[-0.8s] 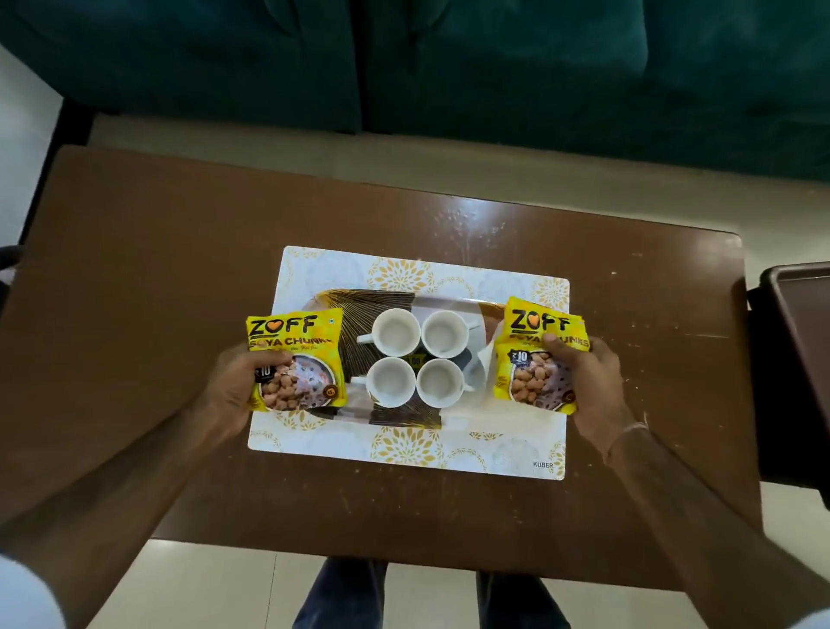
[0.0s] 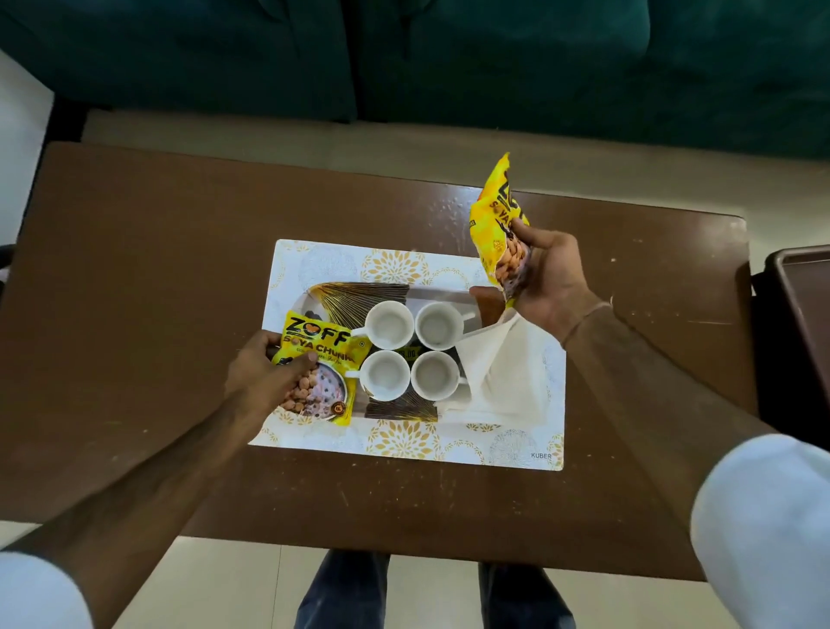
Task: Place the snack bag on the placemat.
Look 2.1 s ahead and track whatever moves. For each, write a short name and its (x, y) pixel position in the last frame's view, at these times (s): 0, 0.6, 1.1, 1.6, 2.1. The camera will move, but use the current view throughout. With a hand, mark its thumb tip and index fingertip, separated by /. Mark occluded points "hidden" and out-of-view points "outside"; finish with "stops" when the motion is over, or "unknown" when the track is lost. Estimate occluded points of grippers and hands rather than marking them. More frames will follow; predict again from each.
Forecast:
yellow soya chunks bag: (501, 231) (512, 347) (517, 357) (513, 357) (510, 357)
left hand: (315, 352)/(293, 345) (306, 348)/(287, 344) (310, 346)/(276, 334) (338, 361)/(332, 318) (338, 352)/(328, 309)
right hand: (512, 226)/(484, 219) (516, 319)/(537, 314) (514, 342)/(551, 337) (492, 369)/(502, 326) (486, 364)/(499, 322)

